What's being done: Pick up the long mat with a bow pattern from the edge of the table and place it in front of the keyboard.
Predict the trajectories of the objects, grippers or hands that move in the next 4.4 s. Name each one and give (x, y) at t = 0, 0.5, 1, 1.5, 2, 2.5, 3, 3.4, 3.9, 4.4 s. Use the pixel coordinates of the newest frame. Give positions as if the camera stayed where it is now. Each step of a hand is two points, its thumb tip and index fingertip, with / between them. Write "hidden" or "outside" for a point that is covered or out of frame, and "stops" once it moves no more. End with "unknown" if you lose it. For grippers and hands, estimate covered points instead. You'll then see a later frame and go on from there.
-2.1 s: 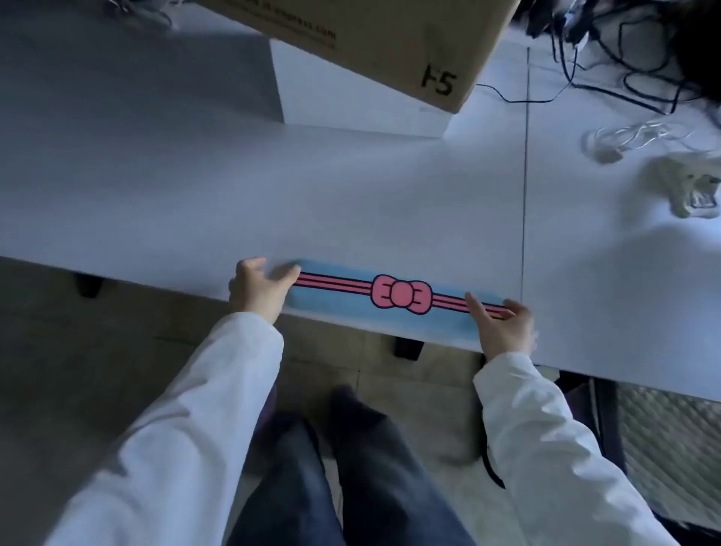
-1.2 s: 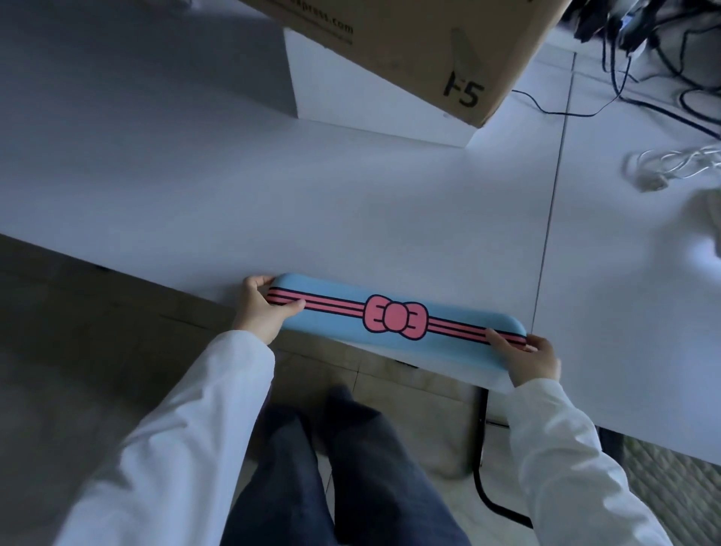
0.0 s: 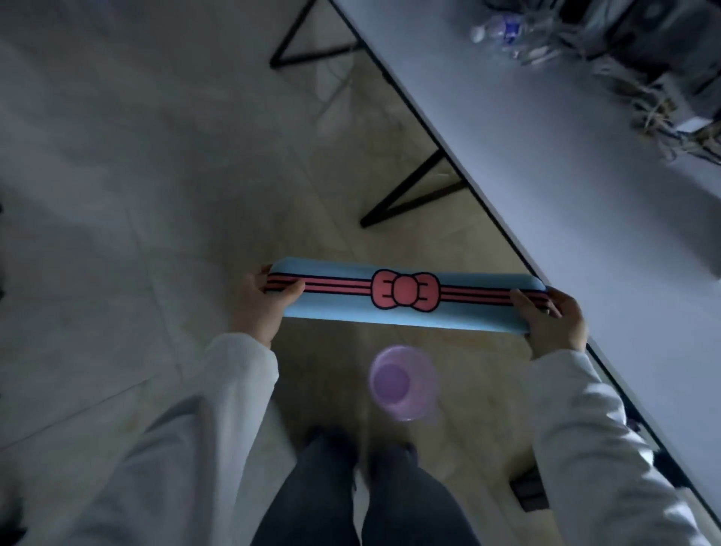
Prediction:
long blue mat with pink bow: (404, 294) (297, 220) (292, 99) (244, 16) outside outside outside outside outside outside
left hand: (305, 283)/(289, 271) (186, 225)/(167, 219) (196, 91)/(180, 87) outside outside outside outside outside outside outside
right hand: (508, 289)/(531, 288) (385, 193)/(411, 191) (369, 73)/(393, 83) outside/(336, 14) outside outside outside outside outside outside

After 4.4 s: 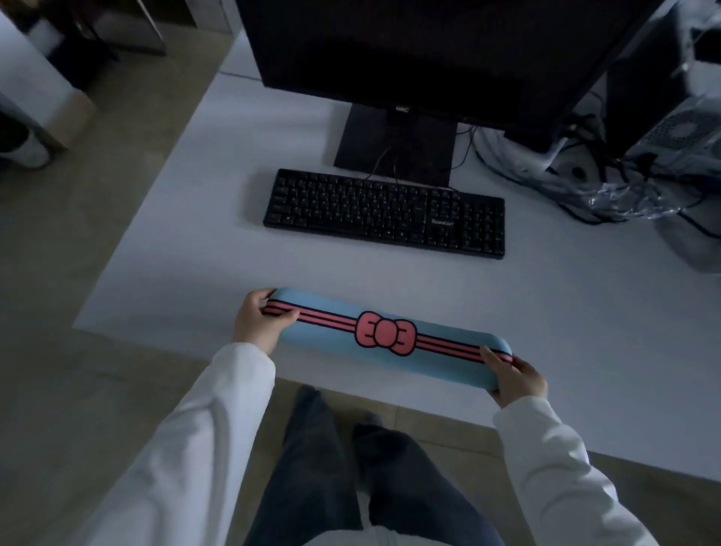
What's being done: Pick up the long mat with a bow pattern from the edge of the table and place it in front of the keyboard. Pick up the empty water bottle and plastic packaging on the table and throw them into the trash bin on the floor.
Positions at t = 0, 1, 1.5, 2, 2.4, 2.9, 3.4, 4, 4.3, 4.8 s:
long blue mat with pink bow: (385, 337) (377, 322) (377, 324) (381, 318) (380, 317) (374, 315) stops
left hand: (297, 310)/(276, 291) (312, 247)/(302, 237) (326, 260)/(313, 244) (298, 273)/(284, 261) (289, 285)/(273, 278) (325, 285)/(324, 269) (368, 309)/(374, 287) (305, 289)/(308, 266) (256, 289)/(248, 274) (461, 302)/(459, 289)
right hand: (476, 348)/(486, 360) (469, 414)/(486, 431) (438, 391)/(455, 407) (468, 351)/(482, 350) (468, 326)/(482, 325) (433, 312)/(440, 296) (383, 305)/(392, 284) (440, 318)/(462, 297) (490, 342)/(514, 322) (654, 395)/(684, 390)

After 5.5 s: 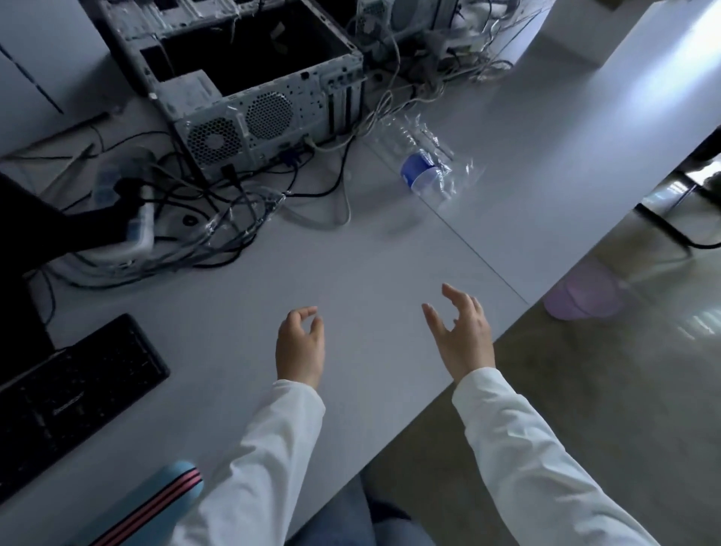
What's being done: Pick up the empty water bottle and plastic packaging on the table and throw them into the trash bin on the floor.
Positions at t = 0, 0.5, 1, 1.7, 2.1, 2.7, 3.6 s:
empty water bottle with blue label: (413, 162) (413, 162) (413, 162) (413, 161) (412, 163) (477, 151) outside
clear plastic packaging: (445, 161) (445, 161) (445, 161) (445, 161) (435, 142) (522, 139) outside
left hand: (312, 318)/(311, 310) (436, 255)/(427, 252) (460, 209)/(442, 209) (421, 150)/(395, 165) (417, 157)/(401, 164) (485, 147)/(465, 154) outside
right hand: (424, 303)/(443, 283) (559, 255)/(566, 242) (578, 204)/(585, 193) (440, 153)/(456, 147) (432, 157)/(442, 156) (515, 160)/(517, 162) outside

